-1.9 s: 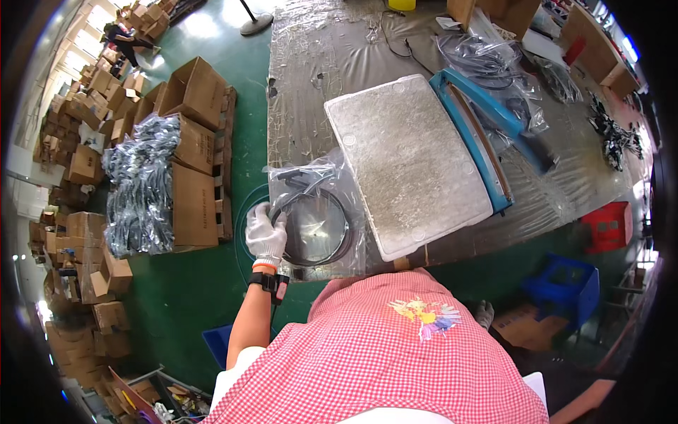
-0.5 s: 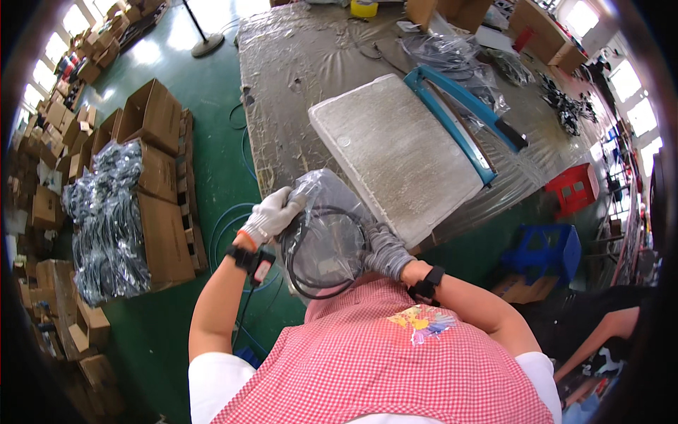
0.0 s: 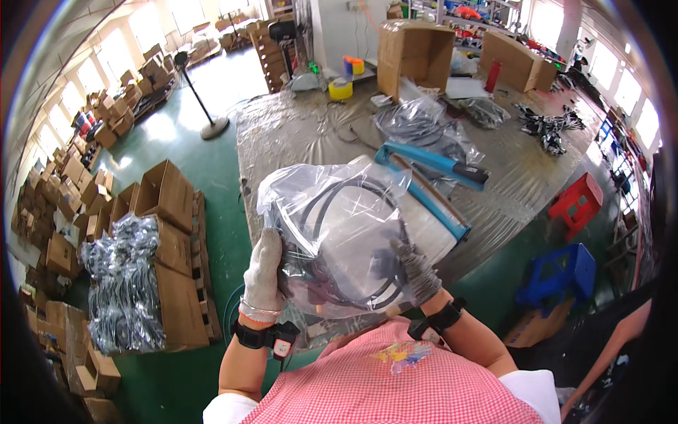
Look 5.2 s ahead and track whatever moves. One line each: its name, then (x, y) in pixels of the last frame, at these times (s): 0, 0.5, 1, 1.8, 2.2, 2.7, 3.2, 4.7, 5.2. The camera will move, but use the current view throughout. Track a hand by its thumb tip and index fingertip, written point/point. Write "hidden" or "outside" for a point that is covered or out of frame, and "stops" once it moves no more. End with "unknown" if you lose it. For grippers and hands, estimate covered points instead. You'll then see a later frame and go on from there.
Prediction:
coiled black cable in clear bag: (339, 242) (479, 181) (505, 198) (410, 247) (388, 259) (393, 254) (384, 259) (393, 266) (385, 261)
left hand: (268, 229)/(288, 225) (381, 189)/(401, 188) (427, 180)/(449, 182) (360, 240)/(374, 244) (336, 264)/(347, 264) (353, 261)/(371, 262) (356, 252)/(363, 255) (376, 299)/(376, 291) (354, 285)/(351, 279)
right hand: (394, 238)/(384, 229) (523, 202)/(505, 197) (534, 210)/(520, 210) (448, 250)/(462, 237) (385, 309)/(389, 275) (394, 295)/(393, 267) (400, 292)/(398, 263) (396, 286)/(398, 278) (398, 290)/(398, 280)

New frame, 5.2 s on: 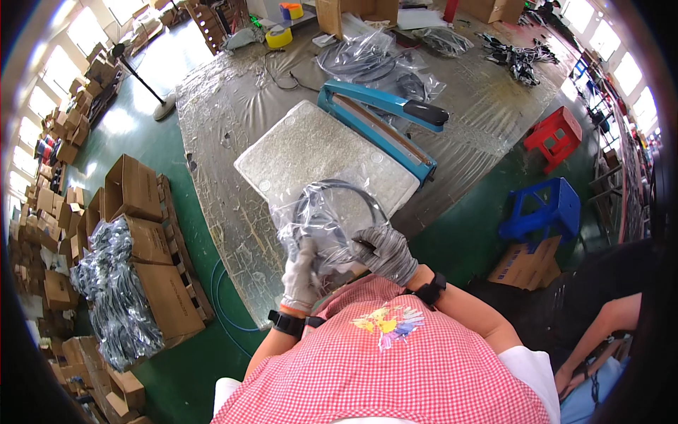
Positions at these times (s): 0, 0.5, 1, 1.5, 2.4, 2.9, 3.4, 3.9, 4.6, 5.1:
coiled black cable in clear bag: (334, 220) (279, 259) (265, 281) (266, 275) (254, 263) (253, 263) (257, 262) (247, 246) stops
coiled black cable with clamp in clear bag: (360, 58) (360, 58) (360, 58) (360, 58) (360, 58) (360, 58) (360, 58) (360, 58) (350, 53) (341, 4)
left hand: (311, 248)/(310, 240) (250, 256)/(241, 252) (247, 256)/(241, 238) (237, 224)/(238, 222) (296, 278)/(274, 242) (294, 252)/(274, 233) (291, 257)/(274, 237) (327, 198)/(309, 177) (332, 202)/(314, 180) (298, 131)/(296, 133)
right hand: (358, 249)/(357, 237) (383, 240)/(385, 231) (378, 246)/(378, 238) (373, 245)/(373, 238) (359, 241)/(359, 234) (360, 240)/(360, 235) (403, 224)/(404, 221) (438, 103)/(436, 105) (362, 34)/(363, 36) (352, 8)/outside

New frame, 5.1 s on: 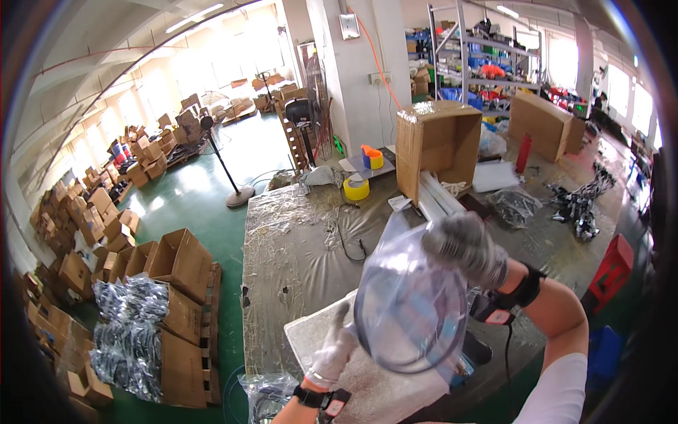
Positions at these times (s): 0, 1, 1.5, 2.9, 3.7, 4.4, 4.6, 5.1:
coiled black cable with clamp in clear bag: (411, 302) outside outside (359, 384) (392, 369) (392, 365) stops
blue heat sealer with lever: (462, 358) (462, 358) (462, 358) (462, 358) (462, 358) (431, 317) (425, 320) (429, 330)
left hand: (351, 328)/(350, 321) outside outside (376, 341)/(377, 338) (401, 322)/(392, 328) (388, 310)/(379, 319) (388, 310)/(378, 319) (392, 319)/(383, 321)
right hand: (426, 262)/(408, 243) outside outside (390, 423)/(406, 420) (421, 311)/(419, 313) (449, 356)/(451, 339) (442, 356)/(451, 344) (448, 347)/(457, 343)

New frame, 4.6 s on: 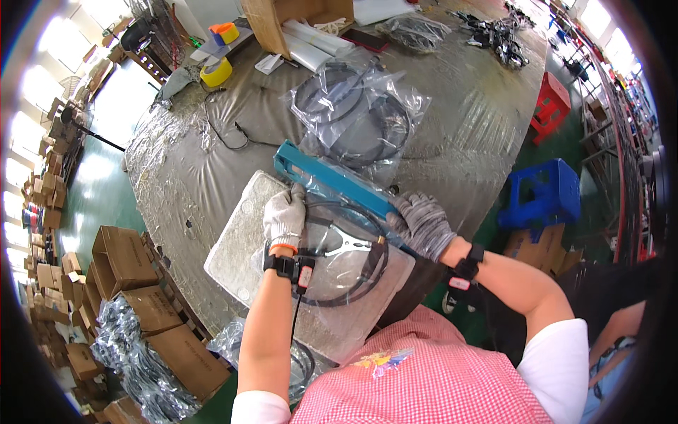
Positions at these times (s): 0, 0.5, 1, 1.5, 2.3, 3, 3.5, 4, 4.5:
coiled black cable with clamp in clear bag: (337, 251) (333, 247) (326, 241) (327, 242) (325, 239) (323, 236) (327, 244) (324, 273) (269, 344)
blue heat sealer with lever: (341, 188) (349, 188) (348, 183) (353, 185) (340, 174) (347, 186) (350, 187) (355, 191) (355, 191)
left hand: (300, 187)/(295, 201) (308, 195)/(302, 202) (299, 185)/(291, 200) (305, 197)/(293, 202) (373, 147)/(371, 130) (330, 188)/(329, 178) (314, 206)/(299, 204) (297, 275)/(286, 271) (233, 367)/(231, 359)
right hand: (390, 220)/(394, 200) (391, 207)/(401, 198) (388, 201)/(402, 196) (383, 208)/(395, 207) (371, 191)/(385, 192) (368, 207)/(383, 209) (386, 204)/(395, 202) (441, 257)/(436, 256) (460, 258)/(461, 259)

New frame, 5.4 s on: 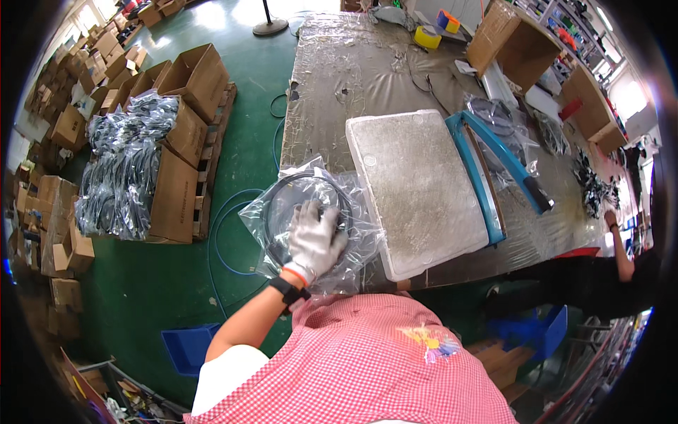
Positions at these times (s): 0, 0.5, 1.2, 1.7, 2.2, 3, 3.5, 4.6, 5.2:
coiled black cable with brass plug in clear bag: (492, 117) (492, 117) (492, 131) (520, 104) (530, 159) (484, 213) (488, 222) (489, 215) (498, 202)
left hand: (345, 237)/(334, 207) (337, 277)/(341, 246) (421, 238)/(427, 221) (444, 195)/(443, 179) (472, 136)/(461, 122) (435, 228)/(435, 194) (445, 232)/(441, 179) (426, 213)/(415, 214) (454, 209)/(443, 180)
right hand: (441, 330)/(439, 333) (472, 296)/(472, 298) (515, 145)/(508, 152) (539, 69)/(535, 69) (566, 123)/(553, 105) (491, 178)/(482, 142) (500, 224)/(490, 191) (515, 263)/(506, 238) (527, 210)/(530, 192)

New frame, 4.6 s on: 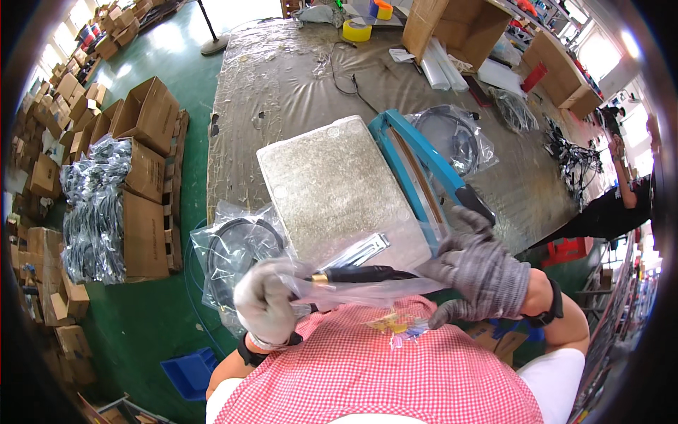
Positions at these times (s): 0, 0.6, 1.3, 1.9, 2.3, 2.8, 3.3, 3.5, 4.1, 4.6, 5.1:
coiled black cable with brass plug in clear bag: (360, 270) (369, 251) (395, 270) (381, 262) (349, 221) (365, 222) (369, 221) (370, 218) (371, 218) (365, 224) (366, 215)
left hand: (282, 275)/(291, 265) (328, 259)/(318, 225) (355, 226)/(355, 242) (347, 219)/(354, 218) (390, 160)/(380, 165) (403, 165)/(391, 173) (391, 160)/(378, 169) (388, 158)/(377, 168) (383, 153)/(374, 159) (399, 151)/(390, 152) (396, 150)/(389, 152)
right hand: (432, 302)/(423, 271) (447, 237)/(453, 211) (449, 237)/(453, 211) (394, 244)/(410, 223) (410, 235)/(416, 237) (410, 166)/(404, 164) (409, 162)/(408, 163) (421, 176)/(418, 177) (411, 157)/(411, 153) (419, 206)/(421, 200) (413, 160)/(407, 160)

